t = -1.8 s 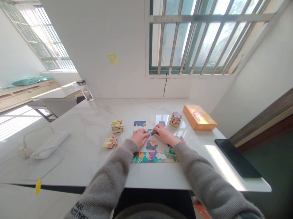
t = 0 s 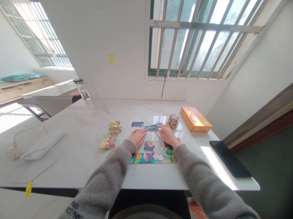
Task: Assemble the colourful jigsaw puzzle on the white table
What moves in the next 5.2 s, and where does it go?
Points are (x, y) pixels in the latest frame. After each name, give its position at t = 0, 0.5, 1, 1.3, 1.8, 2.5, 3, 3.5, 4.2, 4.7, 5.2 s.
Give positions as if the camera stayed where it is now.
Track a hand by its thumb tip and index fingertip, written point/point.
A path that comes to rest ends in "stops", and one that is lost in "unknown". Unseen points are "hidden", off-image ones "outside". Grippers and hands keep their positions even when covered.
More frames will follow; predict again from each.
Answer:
blue and orange puzzle piece: (149, 145) (149, 145) (149, 145) (149, 145) (149, 145) (149, 145) (149, 145) (149, 145) (149, 145) (149, 145) (151, 131)
left hand: (144, 138)/(148, 134) (146, 136)/(149, 132) (147, 133)/(149, 128) (148, 133)/(149, 129) (147, 133)/(149, 129) (147, 133)/(149, 128) (147, 133)/(149, 128) (147, 133)/(149, 128) (148, 139)/(150, 137) (146, 150)/(148, 145) (150, 137)/(151, 131)
right hand: (162, 130)/(157, 127) (160, 130)/(156, 127) (160, 129)/(156, 126) (160, 130)/(155, 127) (159, 131)/(155, 127) (155, 132)/(152, 126) (156, 131)/(154, 126) (155, 132)/(153, 126) (161, 129)/(155, 127) (160, 131)/(155, 130) (156, 132)/(152, 127)

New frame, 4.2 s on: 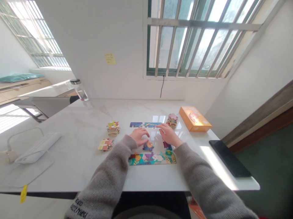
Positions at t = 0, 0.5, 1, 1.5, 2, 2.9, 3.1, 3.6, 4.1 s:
blue and orange puzzle piece: (148, 146) (148, 145) (150, 132) (154, 133) (156, 133) (156, 133) (156, 133) (155, 132) (145, 124)
left hand: (148, 139)/(149, 137) (145, 151)/(147, 145) (149, 137)/(150, 132) (151, 138)/(155, 131) (152, 138)/(154, 132) (142, 132)/(144, 126) (142, 132)/(142, 127) (141, 130)/(141, 127) (134, 130)/(135, 126)
right hand: (160, 129)/(154, 127) (159, 131)/(154, 130) (155, 132)/(151, 128) (158, 132)/(154, 125) (159, 130)/(156, 127) (155, 135)/(154, 130) (155, 135)/(153, 131) (154, 135)/(152, 131) (145, 126)/(143, 124)

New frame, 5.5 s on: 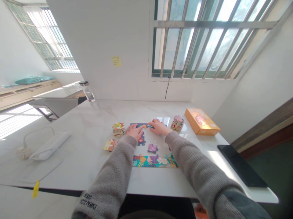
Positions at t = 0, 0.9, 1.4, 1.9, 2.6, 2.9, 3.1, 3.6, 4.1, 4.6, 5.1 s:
left hand: (142, 131)/(143, 127) (142, 131)/(143, 127) (142, 131)/(143, 127) (142, 132)/(143, 127) (144, 132)/(145, 128) (144, 132)/(145, 128) (144, 132)/(145, 128) (145, 132)/(145, 128) (145, 132)/(145, 128) (145, 132)/(146, 128) (148, 134)/(149, 129)

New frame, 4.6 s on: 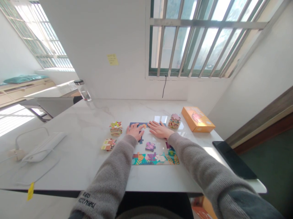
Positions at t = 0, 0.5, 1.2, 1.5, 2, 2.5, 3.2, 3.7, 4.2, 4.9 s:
purple puzzle piece: (150, 146) (150, 146) (150, 146) (150, 146) (150, 145) (151, 144) (157, 138) (156, 136) (165, 133) (168, 137)
left hand: (143, 131)/(143, 126) (146, 133)/(147, 128) (145, 131)/(146, 128) (143, 131)/(144, 128) (149, 151)/(151, 146) (147, 148)/(151, 142) (152, 144)/(155, 139) (155, 141)/(154, 138) (156, 142)/(157, 136) (155, 144)/(157, 140)
right hand: (150, 131)/(147, 124) (154, 127)/(151, 122) (151, 130)/(149, 128) (153, 131)/(150, 127) (158, 135)/(154, 129) (159, 135)/(155, 128) (161, 134)/(157, 130) (161, 136)/(160, 132) (167, 137)/(165, 134) (170, 136)/(167, 135)

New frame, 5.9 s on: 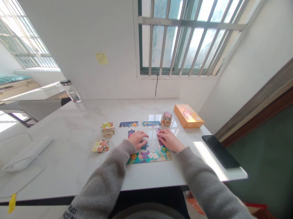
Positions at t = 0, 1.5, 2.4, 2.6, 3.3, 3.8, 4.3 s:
teal and navy puzzle piece: (144, 146) (148, 135) (148, 133) (148, 133) (148, 132) (149, 130) (140, 123)
left hand: (146, 141)/(148, 139) (143, 140)/(144, 136) (143, 133)/(145, 133) (143, 134)/(145, 132) (141, 135)/(143, 129) (134, 132)/(133, 127) (134, 132)/(133, 127)
right hand: (160, 137)/(156, 136) (148, 129)/(144, 127) (149, 133)/(149, 128) (148, 134)/(147, 130) (149, 136)/(147, 130) (150, 133)/(147, 128) (142, 125)/(139, 122)

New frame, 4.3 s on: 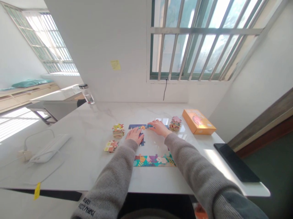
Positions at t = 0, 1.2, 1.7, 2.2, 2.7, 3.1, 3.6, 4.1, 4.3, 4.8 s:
left hand: (142, 135)/(141, 130) (146, 132)/(146, 126) unknown
right hand: (150, 128)/(148, 125) (155, 130)/(152, 127) (156, 132)/(152, 128) (153, 132)/(151, 127) (151, 132)/(150, 128) (150, 133)/(150, 127) (152, 132)/(151, 128) (156, 134)/(153, 131) (161, 135)/(157, 131) (180, 134)/(175, 131)

